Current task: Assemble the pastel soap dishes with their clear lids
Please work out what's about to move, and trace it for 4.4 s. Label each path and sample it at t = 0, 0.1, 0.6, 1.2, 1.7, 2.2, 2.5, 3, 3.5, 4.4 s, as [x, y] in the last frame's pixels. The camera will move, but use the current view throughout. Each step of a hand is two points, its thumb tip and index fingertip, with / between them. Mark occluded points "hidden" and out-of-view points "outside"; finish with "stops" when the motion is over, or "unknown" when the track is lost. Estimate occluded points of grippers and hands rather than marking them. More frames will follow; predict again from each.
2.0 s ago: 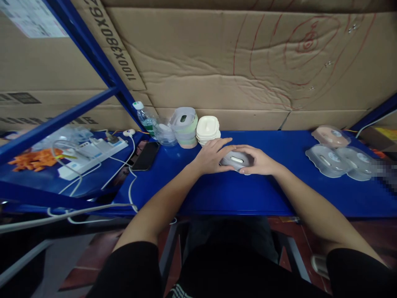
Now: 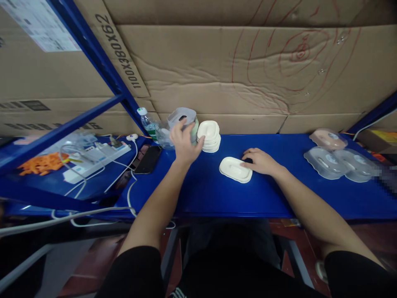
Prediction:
cream soap dish base: [236, 169] [237, 169] [236, 143] [209, 122] [209, 128] stops
clear soap dish lid: [326, 161] [326, 161] [326, 161] [326, 161] [326, 161] [292, 155] [271, 152] [244, 151] [245, 149] hidden
grey slotted soap tray: [324, 166] [324, 166] [324, 166] [324, 166] [324, 166] [290, 159] [271, 156] [243, 155] [243, 159] [243, 159]
left hand: [204, 137]/[194, 124] [217, 148]/[214, 138] [236, 166]/[234, 159] [209, 141]/[210, 137] [206, 141]/[207, 134] [209, 142]/[208, 132] [212, 144]/[211, 135] [216, 147]/[216, 140] [229, 161]/[235, 151] unknown
right hand: [241, 164]/[241, 161] [243, 162]/[243, 162] [241, 151]/[247, 139] [239, 153]/[241, 139] [251, 147]/[250, 135] unknown

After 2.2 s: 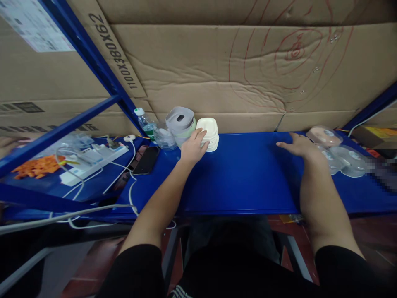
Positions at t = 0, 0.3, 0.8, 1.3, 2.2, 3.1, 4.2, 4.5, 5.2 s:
clear soap dish lid: [289, 153] [269, 150] [242, 150] [243, 148] hidden [164, 132] stops
grey slotted soap tray: [288, 157] [269, 154] [242, 154] [242, 157] [242, 157] [241, 157] [236, 154] [238, 151] [248, 153]
left hand: [208, 142]/[206, 132] [211, 143]/[209, 134] [215, 146]/[214, 139] [228, 160]/[233, 150] unknown

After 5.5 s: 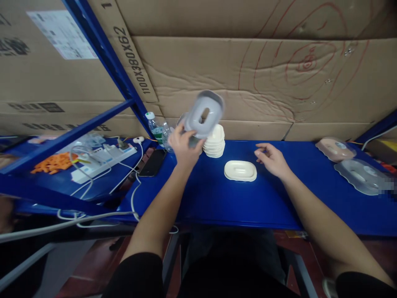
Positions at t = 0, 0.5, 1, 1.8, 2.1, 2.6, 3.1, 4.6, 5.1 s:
grey slotted soap tray: [204, 114] [188, 119] stops
cream soap dish base: [240, 171] [240, 172] [242, 168] [235, 143] [214, 132] stops
clear soap dish lid: [337, 148] [337, 148] [337, 148] [337, 148] [337, 148] [337, 148] [337, 148] [326, 149] [280, 146]
pink slotted soap tray: [335, 151] [335, 151] [335, 151] [335, 151] [335, 151] [335, 151] [335, 151] [326, 152] [279, 149]
left hand: [205, 140]/[197, 134] [197, 135]/[177, 118] [209, 144]/[194, 125] [238, 163]/[231, 145] [219, 146]/[211, 137] [215, 144]/[208, 132] [213, 146]/[211, 138] [226, 159]/[227, 148] [232, 165]/[234, 156]
right hand: [256, 151]/[254, 147] [249, 167]/[247, 163] [253, 164]/[252, 165] [245, 162]/[247, 144] [243, 166]/[239, 151] [245, 164]/[241, 156] [245, 164]/[241, 158] [299, 144]/[312, 140] [272, 153]/[275, 146]

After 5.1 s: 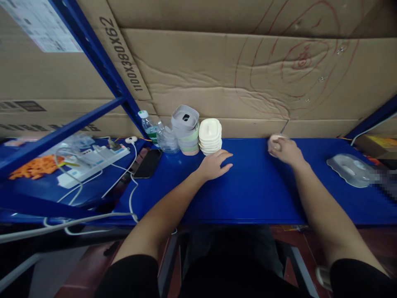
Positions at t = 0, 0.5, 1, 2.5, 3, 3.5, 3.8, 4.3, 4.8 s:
clear soap dish lid: [277, 143] [238, 160] [244, 153] [167, 133] stops
pink slotted soap tray: [276, 147] [239, 164] [240, 165] [240, 165] [239, 162] [240, 160] [240, 159] [248, 156] [247, 150]
left hand: [231, 164]/[232, 155] [231, 170]/[230, 154] [228, 160]/[233, 152] [163, 127]/[159, 123] [219, 154]/[218, 148] [234, 174]/[233, 150] [229, 171]/[231, 151] [235, 171]/[232, 150] [234, 165]/[234, 156]
right hand: [269, 150]/[272, 144] [241, 174]/[237, 156] [257, 153]/[249, 150] [250, 150]/[250, 142] [243, 177]/[237, 152] [246, 168]/[241, 150] [246, 164]/[241, 150] [272, 142]/[256, 152] [263, 138]/[256, 142]

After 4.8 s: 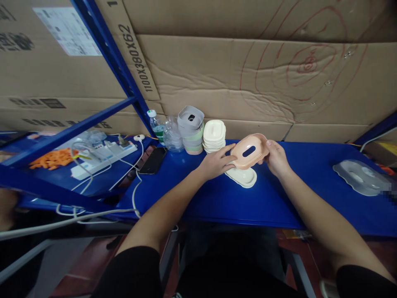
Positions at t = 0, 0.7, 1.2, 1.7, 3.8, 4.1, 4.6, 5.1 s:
pink slotted soap tray: [249, 151] [194, 113] stops
cream soap dish base: [243, 175] [240, 174] [241, 166] [248, 160] [214, 127] stops
clear soap dish lid: [362, 175] [362, 175] [362, 175] [362, 175] [372, 179] [342, 173] [247, 163] [244, 157]
grey slotted soap tray: [360, 180] [360, 180] [360, 180] [360, 180] [371, 184] [342, 178] [247, 167] [240, 169]
left hand: [236, 166]/[236, 157] [196, 124]/[182, 110] [207, 135]/[192, 118] [232, 162]/[234, 157] [246, 178]/[247, 174] [243, 175]/[245, 170] [244, 176]/[240, 156] [238, 167]/[237, 152]
right hand: [266, 140]/[259, 144] [243, 183]/[236, 165] [245, 181]/[240, 164] [260, 163]/[254, 161] [327, 147]/[338, 148] [294, 159]/[307, 156] [248, 177]/[247, 153] [249, 165]/[250, 145]

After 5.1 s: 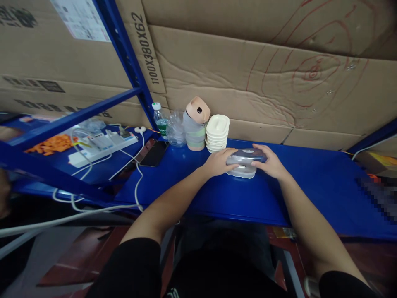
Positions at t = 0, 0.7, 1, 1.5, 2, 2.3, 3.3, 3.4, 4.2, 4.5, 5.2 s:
clear soap dish lid: [246, 156] [226, 151] [187, 160] [178, 159] stops
grey slotted soap tray: [242, 168] [242, 168] [242, 168] [239, 166] [239, 164] [238, 162] [214, 162] [217, 162] stops
cream soap dish base: hidden hidden hidden hidden hidden [242, 177] [246, 166] [246, 166] [243, 165] [244, 164] [255, 167]
left hand: [239, 166]/[238, 151] [215, 140]/[217, 136] [181, 151]/[179, 153] [185, 136]/[178, 144] [234, 178]/[234, 154] [230, 174]/[233, 154] [213, 145]/[211, 144] [225, 151]/[224, 147] [247, 191]/[252, 174] [247, 191]/[250, 174] [246, 187]/[247, 180]
right hand: [249, 164]/[251, 145] [250, 162]/[258, 138] [242, 170]/[244, 148] [241, 178]/[239, 156] [239, 175]/[238, 156] [242, 163]/[243, 153] [242, 166]/[243, 154] [245, 162]/[245, 150] [251, 160]/[249, 154] [247, 161]/[246, 152] [255, 160]/[252, 148]

